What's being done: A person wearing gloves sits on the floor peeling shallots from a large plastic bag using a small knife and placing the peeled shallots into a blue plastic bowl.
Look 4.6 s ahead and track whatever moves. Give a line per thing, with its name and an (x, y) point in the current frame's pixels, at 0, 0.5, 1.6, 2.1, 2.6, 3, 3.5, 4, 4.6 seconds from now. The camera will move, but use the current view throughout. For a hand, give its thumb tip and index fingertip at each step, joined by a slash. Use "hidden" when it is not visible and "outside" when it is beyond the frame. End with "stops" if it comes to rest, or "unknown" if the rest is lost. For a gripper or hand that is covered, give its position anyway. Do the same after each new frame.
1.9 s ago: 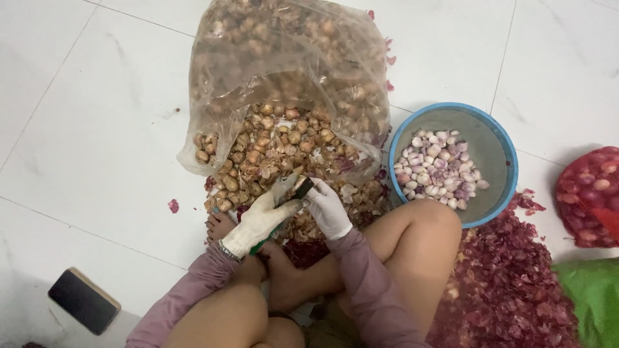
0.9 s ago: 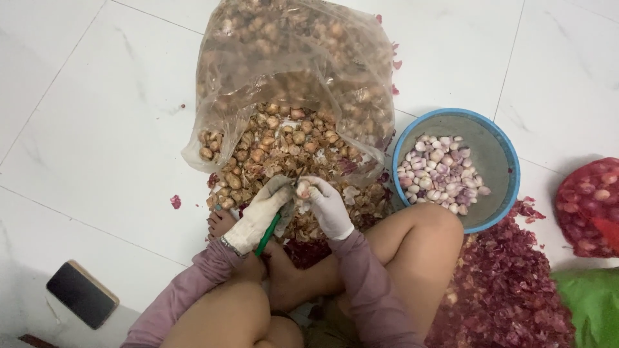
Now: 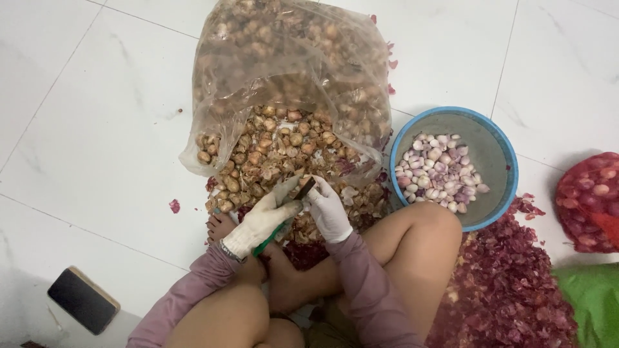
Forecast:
small knife with green handle: (284, 216) (273, 211) (277, 211) (274, 210) (285, 207) (279, 211) (279, 216) (284, 215) (284, 210)
small shallot: hidden hidden hidden hidden hidden hidden hidden (370, 145) (326, 168)
left hand: (301, 204)/(299, 174) (282, 185)/(282, 185) (292, 195)/(291, 176) (284, 186)/(289, 170) (300, 205)/(300, 181) (293, 193)/(297, 174) (295, 200)/(287, 178) (297, 202)/(291, 177) (291, 197)/(291, 171)
right hand: (308, 186)/(308, 182) (300, 189)/(295, 180) (302, 189)/(299, 180) (299, 195)/(294, 177) (305, 192)/(302, 171) (306, 195)/(302, 169) (339, 170)/(333, 162) (359, 149)/(366, 146) (331, 168)/(325, 155)

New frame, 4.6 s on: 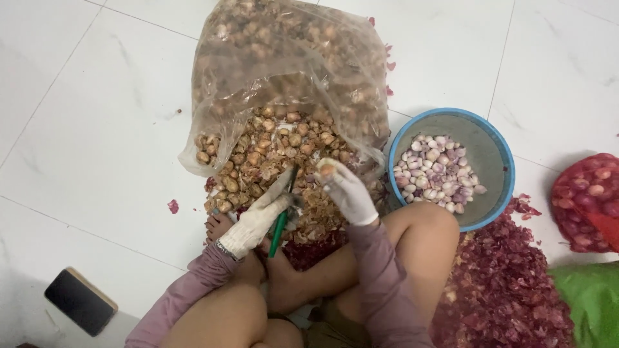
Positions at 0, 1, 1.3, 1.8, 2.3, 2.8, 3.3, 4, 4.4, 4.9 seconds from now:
small knife with green handle: (284, 210) (282, 210) (285, 210) (281, 212) (280, 215) (284, 217) (271, 210) (269, 212) (272, 210) (282, 215)
small shallot: (327, 169) (310, 185) (313, 187) (306, 185) (305, 186) (308, 189) (358, 159) hidden hidden hidden
left hand: (292, 197)/(292, 171) (302, 201)/(303, 175) (305, 209)/(300, 182) (291, 193)/(295, 176) (290, 195)/(296, 181) (295, 202)/(304, 183) (274, 185)/(281, 170) (277, 188)/(278, 171) (278, 187)/(271, 174) (294, 200)/(294, 176)
right hand: (332, 169)/(326, 156) (307, 186)/(307, 171) (308, 187)/(310, 173) (311, 183)/(308, 177) (310, 184)/(301, 174) (304, 190)/(301, 178) (360, 187)/(370, 154) (297, 182)/(298, 176) (299, 184)/(302, 180) (303, 183)/(309, 170)

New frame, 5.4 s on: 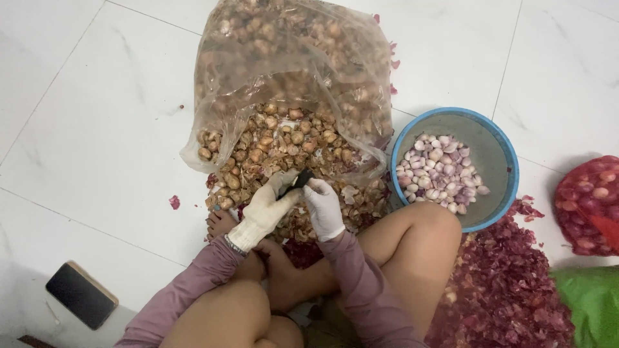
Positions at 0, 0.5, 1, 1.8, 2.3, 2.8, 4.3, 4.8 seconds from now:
small knife with green handle: (283, 201) (281, 215) (280, 213) (276, 214) (283, 214) (284, 212) (268, 207) (271, 206)
small shallot: (307, 185) (305, 185) (306, 184) (308, 185) (309, 186) (310, 185) (299, 194) (483, 167)
left hand: (298, 192)/(294, 173) (290, 191)/(296, 181) (291, 200)/(295, 168) (284, 189)/(291, 186) (295, 199)/(299, 180) (301, 199)/(304, 179) (272, 174)/(276, 173) (277, 189)/(276, 166)
right hand: (304, 185)/(306, 181) (305, 181)/(300, 175) (312, 182)/(306, 171) (301, 188)/(304, 180) (307, 182)/(304, 180) (306, 183)/(307, 176) (305, 196)/(295, 174) (298, 197)/(292, 182)

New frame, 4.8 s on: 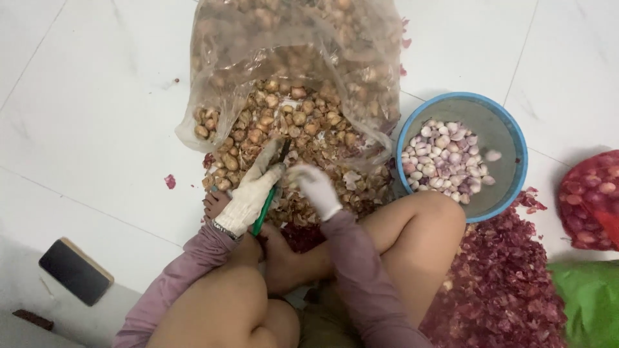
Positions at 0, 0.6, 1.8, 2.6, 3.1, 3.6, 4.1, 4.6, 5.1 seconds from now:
small knife with green handle: (272, 189) (267, 188) (296, 194) (307, 192) (295, 190) (292, 190) (296, 195) (287, 184) (293, 186)
small shallot: hidden (280, 182) (328, 161) (335, 167) (328, 168) (322, 163) (328, 162) (325, 168) (326, 169)
left hand: (279, 171)/(278, 147) (274, 162)/(270, 145) (315, 186)/(312, 150) (340, 185)/(332, 159) (306, 164)/(311, 159) (305, 172)/(309, 158) (311, 190)/(304, 141) (314, 179)/(314, 148) (318, 182)/(320, 151)
right hand: (299, 180)/(293, 165) (277, 183)/(277, 175) (336, 154)/(328, 141) (335, 167)/(335, 162) (336, 166)/(328, 162) (321, 164)/(317, 149) (329, 160)/(324, 143) (323, 164)/(320, 159) (323, 164)/(321, 160)

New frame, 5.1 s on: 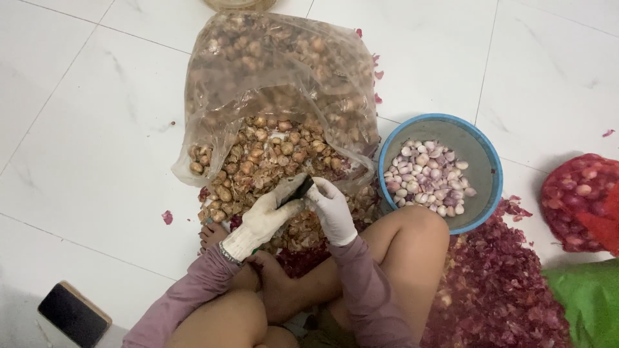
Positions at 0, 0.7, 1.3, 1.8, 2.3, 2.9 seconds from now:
small shallot: (311, 190) (309, 192) (308, 187) (300, 195) (297, 194) (307, 194)
left hand: (303, 203)/(304, 174) (297, 199)/(300, 179) (305, 206)/(297, 171) (290, 191)/(291, 182) (276, 187)/(284, 188) (293, 200)/(289, 172)
right hand: (307, 186)/(306, 182) (313, 186)/(303, 181) (315, 186)/(308, 169) (300, 195)/(295, 180) (304, 194)/(297, 181) (295, 206)/(306, 168)

